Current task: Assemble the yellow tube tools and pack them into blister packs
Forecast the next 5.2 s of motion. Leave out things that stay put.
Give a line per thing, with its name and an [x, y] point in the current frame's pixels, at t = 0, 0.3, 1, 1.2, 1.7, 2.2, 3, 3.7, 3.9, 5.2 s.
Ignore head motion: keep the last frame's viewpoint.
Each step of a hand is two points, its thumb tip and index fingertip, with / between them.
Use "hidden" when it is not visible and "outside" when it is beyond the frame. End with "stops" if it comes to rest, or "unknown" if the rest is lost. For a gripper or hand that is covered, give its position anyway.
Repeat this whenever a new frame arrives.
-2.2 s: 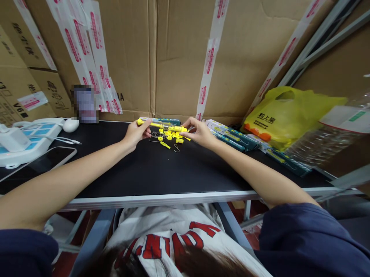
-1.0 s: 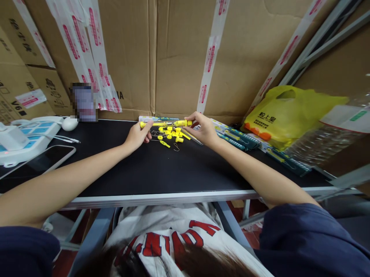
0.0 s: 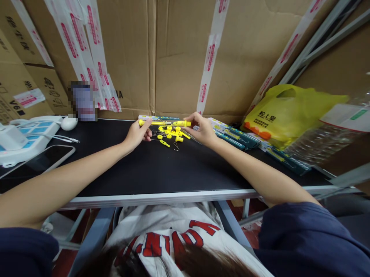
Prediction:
clear tube tool with yellow caps: [165, 123] [165, 124] [165, 124] [165, 124] [165, 125] [165, 125] [165, 125] [171, 122] [171, 122] [173, 127]
left hand: [153, 118]/[150, 125] [152, 118]/[149, 126] [153, 118]/[150, 126] [153, 119]/[150, 126] [152, 119]/[150, 126] [153, 119]/[150, 127] [152, 120]/[151, 127] [161, 125]/[156, 134] [161, 124]/[156, 134] [167, 133]/[163, 141]
right hand: [181, 129]/[186, 123] [181, 129]/[186, 123] [180, 131]/[186, 124] [181, 130]/[186, 125] [179, 132]/[185, 126] [179, 131]/[186, 125] [179, 131]/[186, 124] [187, 119]/[190, 113] [188, 119]/[190, 113] [190, 115]/[187, 113]

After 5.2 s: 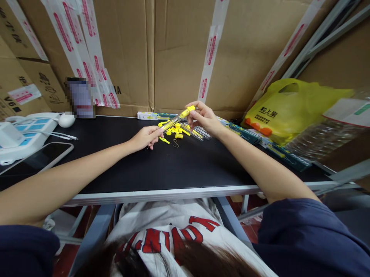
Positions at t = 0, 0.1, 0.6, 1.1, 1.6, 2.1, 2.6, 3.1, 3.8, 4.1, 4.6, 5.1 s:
clear tube tool with yellow caps: [172, 123] [172, 123] [172, 122] [165, 119] [164, 119] [164, 120] [165, 120] [172, 128] [158, 122] [149, 115] [149, 118] [152, 122]
left hand: [166, 129]/[162, 138] [167, 130]/[162, 138] [166, 128]/[163, 137] [152, 117]/[148, 121] [149, 117]/[147, 120] [149, 117]/[146, 120] [152, 116]/[149, 120] [168, 131]/[168, 139] [159, 131]/[162, 119] [154, 116]/[153, 118] [155, 118]/[155, 118] [159, 120]/[159, 124]
right hand: [190, 111]/[187, 109] [190, 111]/[187, 109] [191, 110]/[188, 108] [182, 121]/[185, 115] [186, 117]/[186, 116] [186, 118]/[185, 115] [185, 119]/[185, 117] [188, 117]/[183, 113] [178, 132]/[175, 127] [175, 136]/[173, 135] [145, 131]/[145, 128] [152, 120]/[152, 118]

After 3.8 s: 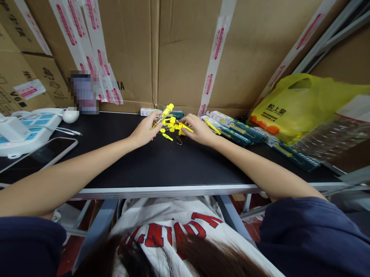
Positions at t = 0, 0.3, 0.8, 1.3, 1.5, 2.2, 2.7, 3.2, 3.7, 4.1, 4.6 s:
clear tube tool with yellow caps: [161, 118] [152, 111] [153, 114] [156, 118] [158, 120] [165, 129] [165, 130] [156, 141] [155, 146] stops
left hand: [162, 127]/[165, 115] [157, 112]/[156, 114] [158, 114]/[159, 114] [162, 116]/[163, 120] [165, 118]/[165, 122] [172, 131]/[169, 136] [173, 130]/[168, 135] [170, 127]/[170, 133] [173, 136]/[173, 140] [174, 136]/[173, 140] [176, 133]/[175, 138]
right hand: [181, 129]/[179, 124] [178, 133]/[176, 132] [147, 128]/[148, 124] [155, 116]/[155, 114] [172, 111]/[170, 109] [174, 131]/[174, 126] [174, 130]/[174, 125] [176, 126]/[176, 122] [175, 130]/[173, 127] [175, 132]/[173, 129] [177, 133]/[172, 131]

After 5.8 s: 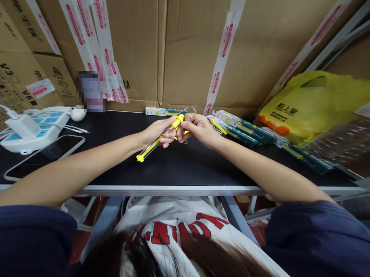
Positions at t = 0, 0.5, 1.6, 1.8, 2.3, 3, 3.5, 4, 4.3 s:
clear tube tool with yellow caps: [161, 138] [158, 140] [160, 141] [160, 141] [161, 139] [168, 134] [170, 133] [168, 131] [180, 126]
metal wire hook with yellow piece: [190, 112] [189, 113] [185, 116] [184, 114] [187, 120] [192, 129] [192, 130] [188, 129] hidden
left hand: [179, 113]/[179, 134] [174, 119]/[180, 133] [174, 122]/[177, 134] [175, 120]/[175, 134] [180, 130]/[175, 131] [177, 136]/[176, 131] [177, 136]/[176, 133] [178, 134]/[174, 128] [178, 133]/[179, 128]
right hand: [180, 123]/[188, 127] [180, 128]/[185, 130] [177, 126]/[184, 125] [176, 126]/[182, 128] [182, 130]/[180, 122] [181, 135]/[183, 129] [182, 135]/[182, 130] [178, 132]/[181, 123] [190, 114]/[190, 105]

